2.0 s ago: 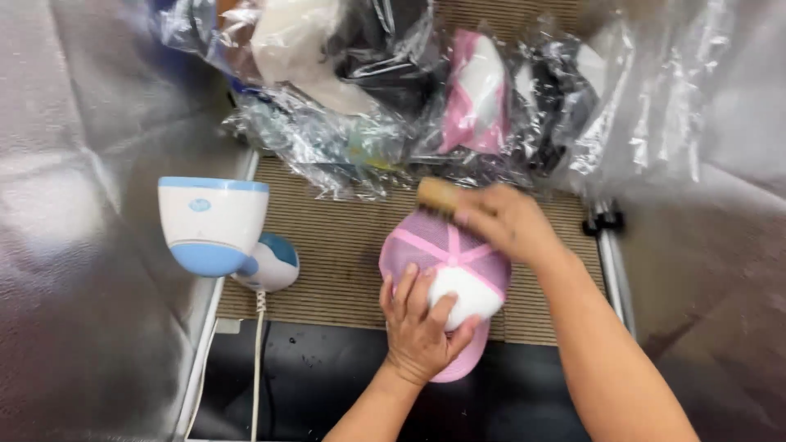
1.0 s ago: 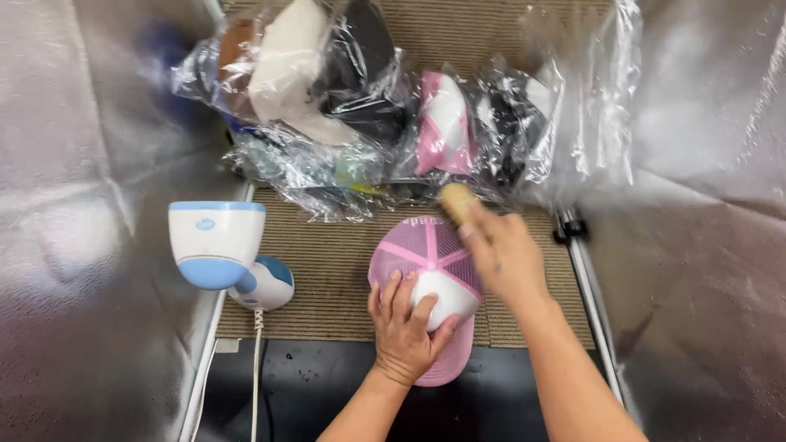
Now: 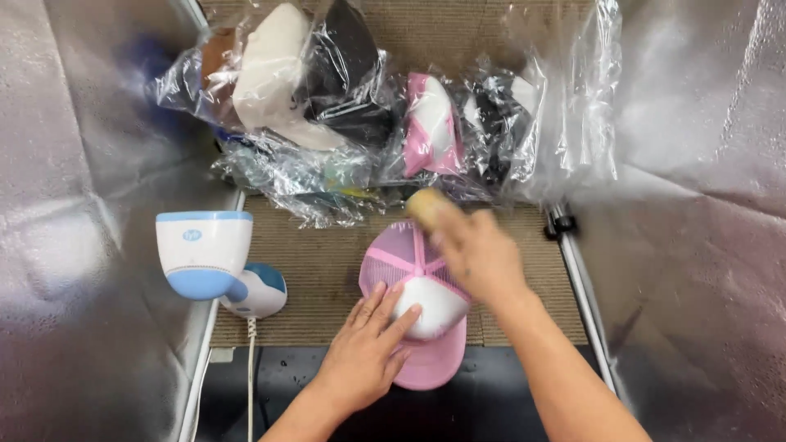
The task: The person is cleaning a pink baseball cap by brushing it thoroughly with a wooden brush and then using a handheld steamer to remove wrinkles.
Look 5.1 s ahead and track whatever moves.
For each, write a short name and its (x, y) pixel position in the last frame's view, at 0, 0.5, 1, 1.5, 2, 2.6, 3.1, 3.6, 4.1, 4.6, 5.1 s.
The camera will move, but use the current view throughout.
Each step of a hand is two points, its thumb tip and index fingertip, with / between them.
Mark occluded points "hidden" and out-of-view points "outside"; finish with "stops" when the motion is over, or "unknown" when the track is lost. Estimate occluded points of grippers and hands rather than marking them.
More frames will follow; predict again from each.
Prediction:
wooden brush: (437, 217) (451, 243) (492, 302) (485, 281) (477, 251) (509, 242) (446, 262) (390, 226) (360, 245) (374, 266) (355, 281)
left hand: (404, 354)/(416, 308) (407, 357)/(415, 308) (419, 343)/(416, 309) (422, 343)/(418, 312) (420, 340)/(418, 308) (422, 312)/(410, 280) (434, 284)/(443, 258) (400, 221)/(386, 233) (368, 261)/(361, 231) (384, 293)/(376, 261) (363, 302)/(347, 277)
right hand: (439, 237)/(445, 215) (457, 269)/(461, 242) (499, 306)/(499, 293) (487, 307)/(499, 279) (474, 251)/(474, 246) (512, 263)/(527, 250) (418, 331)/(433, 298) (409, 334)/(431, 295) (409, 332)/(431, 291) (410, 323)/(429, 291) (409, 320)/(431, 291)

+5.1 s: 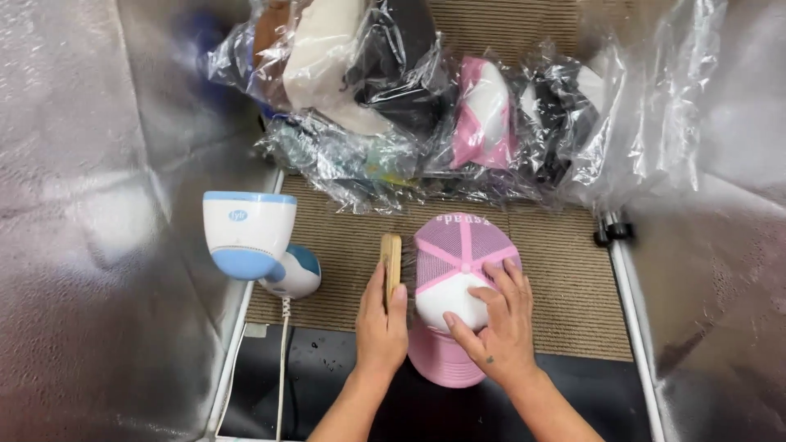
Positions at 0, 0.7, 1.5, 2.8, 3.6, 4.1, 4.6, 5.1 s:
wooden brush: (393, 270) (397, 250) (434, 208) (445, 200) (511, 259) (498, 243) (392, 252) (390, 262)
left hand: (401, 293)/(384, 266) (399, 264)/(389, 253) (433, 230)/(431, 202) (438, 220)/(438, 197) (493, 268)/(507, 251) (476, 271)/(489, 244) (394, 275)/(383, 246) (397, 291)/(379, 261)
right hand: (448, 316)/(474, 289) (453, 316)/(479, 286) (451, 317)/(480, 288) (451, 319)/(474, 292) (456, 325)/(476, 295) (459, 324)/(477, 294) (471, 260)/(487, 237) (480, 246)/(492, 225)

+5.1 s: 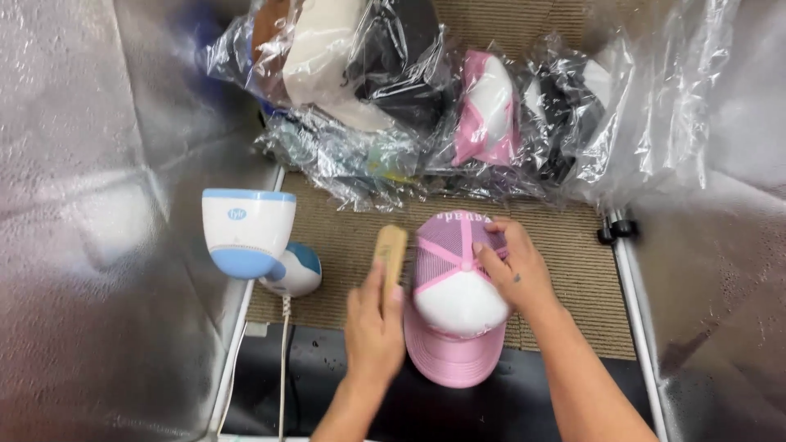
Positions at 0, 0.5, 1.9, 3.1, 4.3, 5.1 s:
wooden brush: (391, 264) (406, 254) (483, 248) (392, 280) (467, 216) (532, 279)
left hand: (398, 294)/(379, 263) (417, 284)/(398, 252) (472, 277)/(473, 246) (394, 307)/(384, 286) (484, 332)/(467, 296) (472, 326)/(457, 285)
right hand: (481, 249)/(493, 227) (486, 245)/(492, 232) (514, 253)/(503, 237) (450, 324)/(470, 288) (477, 235)/(451, 209) (541, 289)/(539, 272)

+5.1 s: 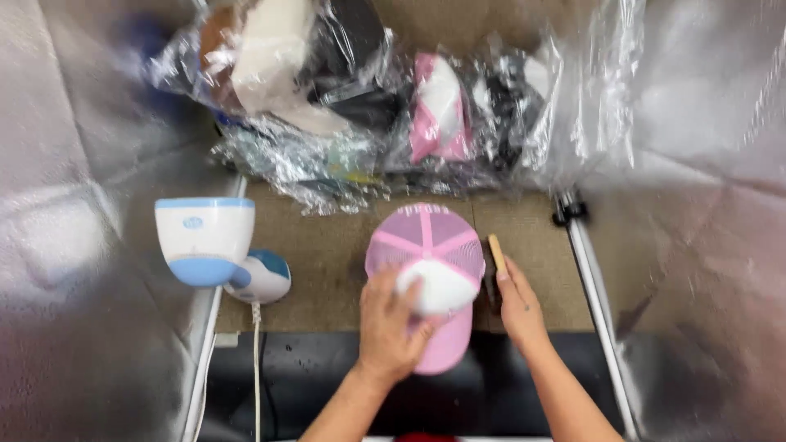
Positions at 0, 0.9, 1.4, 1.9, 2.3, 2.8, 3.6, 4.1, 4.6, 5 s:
wooden brush: (495, 268) (505, 237) (427, 262) (489, 234) (499, 251) (481, 296) (371, 307) (421, 322) (418, 325) (432, 317)
pink and white mesh baseball cap: (426, 285) (421, 262) (419, 262) (421, 265) (421, 261) (418, 257) (417, 248) stops
left hand: (439, 319)/(420, 280) (407, 210)/(410, 194) (401, 213)/(405, 199) (402, 210)/(405, 196) (402, 209)/(403, 195) stops
right hand: (504, 276)/(502, 260) (501, 258)/(515, 229) (426, 293)/(427, 262) (490, 240)/(498, 226) (498, 257)/(508, 243) (474, 319)/(494, 301) (381, 323)/(382, 289) (439, 322)/(433, 315) (432, 322)/(423, 313) (446, 325)/(438, 303)

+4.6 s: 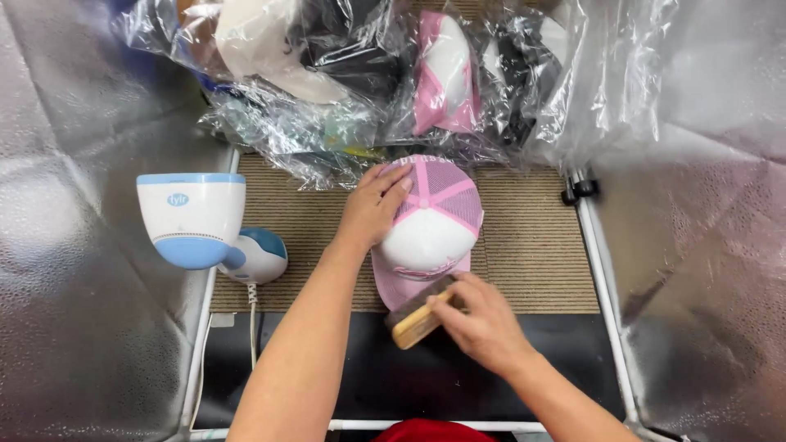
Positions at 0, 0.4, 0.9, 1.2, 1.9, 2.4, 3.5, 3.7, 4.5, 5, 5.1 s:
wooden brush: (424, 313) (438, 305) (498, 226) (499, 225) (388, 282) (383, 297) (511, 256) (429, 323) (506, 258) (451, 235) (510, 208)
right hand: (438, 310)/(429, 301) (453, 313)/(446, 291) (478, 252)/(515, 225) (480, 251)/(515, 218) (395, 300)/(387, 274) (402, 317)/(401, 284) (521, 279)/(525, 243) (457, 325)/(448, 301) (501, 274)/(520, 244) (448, 264)/(468, 231) (496, 230)/(526, 205)

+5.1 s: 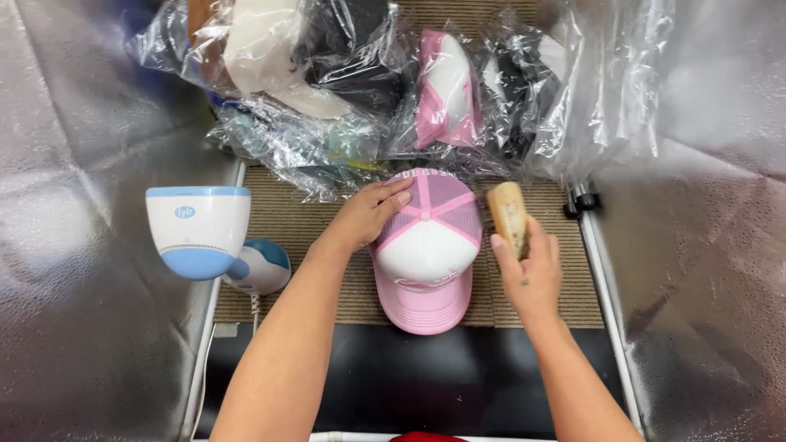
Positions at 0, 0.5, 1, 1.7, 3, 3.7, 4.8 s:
wooden brush: (508, 221) (438, 300) (500, 238) (485, 188) (401, 284) (447, 306) (576, 291)
left hand: (408, 195)/(411, 180) (405, 198)/(410, 183) (411, 198)/(415, 184) (411, 196)/(409, 176) (408, 204)/(397, 181) (403, 199)/(393, 174) (402, 199)/(391, 178)
right hand: (495, 242)/(524, 218) (459, 314)/(455, 290) (497, 247)/(510, 246) (489, 195)/(502, 188) (420, 309)/(416, 268) (460, 323)/(464, 296) (578, 317)/(587, 311)

